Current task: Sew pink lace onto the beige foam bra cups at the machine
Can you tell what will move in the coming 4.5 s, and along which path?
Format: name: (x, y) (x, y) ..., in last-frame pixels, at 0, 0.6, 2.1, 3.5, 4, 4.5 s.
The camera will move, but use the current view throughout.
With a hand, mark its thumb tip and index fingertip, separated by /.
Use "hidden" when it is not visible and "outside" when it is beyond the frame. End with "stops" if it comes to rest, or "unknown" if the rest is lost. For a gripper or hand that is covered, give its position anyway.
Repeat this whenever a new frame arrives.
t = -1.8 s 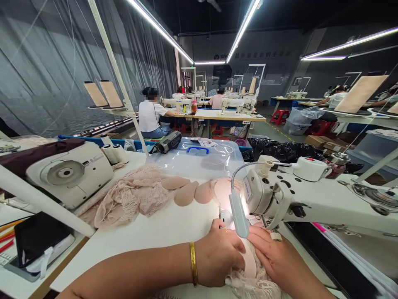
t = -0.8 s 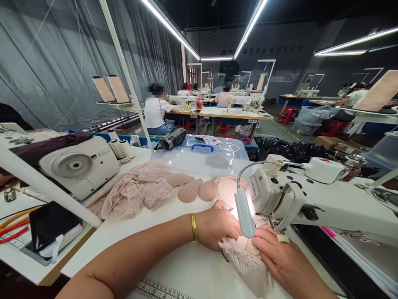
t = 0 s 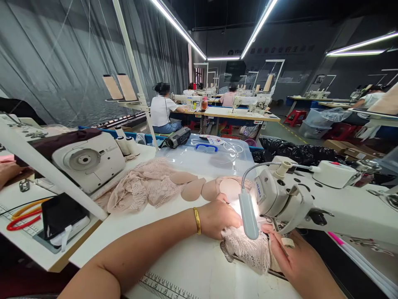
beige foam bra cup with pink lace: (248, 243) (243, 241) (247, 238) (246, 235) (245, 230) (248, 237)
left hand: (223, 229)/(223, 229) (224, 236)/(230, 236) (228, 227)/(233, 233) (227, 228)/(234, 233) (234, 233)/(231, 231) (235, 242)/(229, 238)
right hand: (271, 240)/(262, 227) (261, 253)/(253, 242) (259, 243)/(250, 229) (265, 239)/(258, 227) (267, 243)/(259, 235) (262, 251)/(251, 245)

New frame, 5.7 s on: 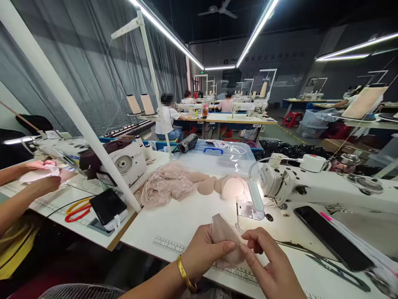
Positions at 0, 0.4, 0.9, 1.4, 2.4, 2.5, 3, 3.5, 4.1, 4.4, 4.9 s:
beige foam bra cup with pink lace: (228, 241) (233, 246) (230, 242) (234, 253) (237, 283) (239, 284) (240, 287) (240, 290) (247, 271) (242, 259) (238, 257)
left hand: (237, 246)/(240, 242) (242, 250)/(240, 248) (238, 238)/(239, 233) (249, 268)/(246, 257) (240, 279)/(246, 296) (240, 281)/(246, 296) (241, 284)/outside (242, 289)/outside (252, 271)/(254, 256) (248, 256)/(250, 238) (249, 257)/(251, 245)
right hand: (244, 244)/(244, 245) (252, 242)/(253, 251) (262, 249)/(262, 257) (254, 255)/(249, 243) (272, 278)/(276, 291) (267, 281)/(263, 286) (272, 282)/(281, 297) (277, 246)/(278, 256) (263, 249)/(259, 246) (271, 261)/(272, 270) (260, 260)/(262, 278)

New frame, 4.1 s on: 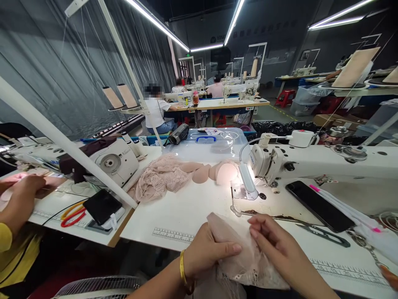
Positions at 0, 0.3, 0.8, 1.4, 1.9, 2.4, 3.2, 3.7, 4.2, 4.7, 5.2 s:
beige foam bra cup with pink lace: (239, 249) (234, 240) (230, 238) (230, 238) (228, 236) (222, 233) (223, 232) (222, 234) (226, 255) (231, 264) (234, 266)
left hand: (242, 249)/(246, 235) (238, 236)/(241, 219) (239, 238)/(242, 225) (240, 238)/(241, 226) (238, 234)/(239, 224) (228, 228)/(226, 224) (236, 236)/(235, 224) (229, 230)/(232, 216) (234, 270)/(224, 273) (238, 280)/(224, 283) (236, 283)/(224, 289)
right hand: (254, 227)/(250, 225) (261, 237)/(262, 244) (250, 238)/(253, 253) (252, 233)/(256, 247) (249, 236)/(250, 239) (259, 230)/(262, 239) (246, 226)/(247, 236) (247, 225)/(242, 209) (265, 252)/(257, 251) (254, 256)/(254, 261) (255, 256)/(267, 267)

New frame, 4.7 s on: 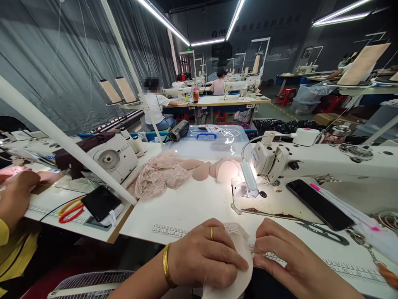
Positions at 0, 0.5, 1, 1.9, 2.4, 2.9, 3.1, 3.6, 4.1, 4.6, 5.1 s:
beige foam bra cup with pink lace: (233, 262) (236, 264) (230, 254) (236, 225) (248, 196) stops
left hand: (241, 279)/(226, 281) (239, 282)/(226, 287) (242, 265)/(235, 264) (244, 256)/(245, 238) (228, 200)/(231, 200) (232, 200)/(235, 197) (233, 200)/(236, 197) (232, 196)/(238, 195) (233, 195)/(238, 195) (233, 197)/(236, 196) (231, 193)/(236, 197)
right hand: (256, 254)/(256, 259) (258, 254)/(269, 265) (246, 292)/(245, 241) (255, 223)/(252, 226) unknown

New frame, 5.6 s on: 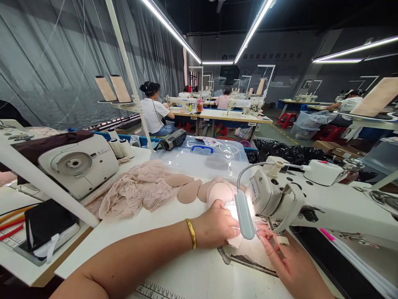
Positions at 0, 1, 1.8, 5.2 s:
beige foam bra cup with pink lace: (243, 235) (240, 231) (232, 207) outside
left hand: (226, 231)/(228, 235) (235, 249)/(228, 249) (224, 206)/(228, 208) outside/(194, 294)
right hand: (264, 240)/(257, 224) (255, 253)/(247, 254) (255, 242)/(247, 234) (313, 298)/(312, 284)

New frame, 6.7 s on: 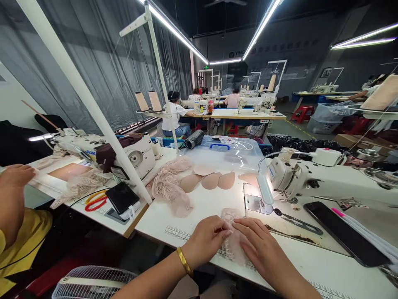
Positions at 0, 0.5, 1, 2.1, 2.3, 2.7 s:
sheer pink lace piece: (233, 234) (234, 267) (230, 243) (234, 240) (230, 234) (232, 231)
beige foam bra cup: (190, 182) (190, 182) (190, 182) (190, 182) (192, 168) (199, 164)
left hand: (228, 232)/(227, 237) (236, 246)/(232, 212) (214, 189)/(217, 184) (213, 188)/(210, 190) (199, 174)/(203, 168) (200, 168)/(203, 170)
right hand: (245, 236)/(231, 226) (252, 245)/(257, 257) (248, 210)/(253, 223) (252, 209)/(251, 223) stops

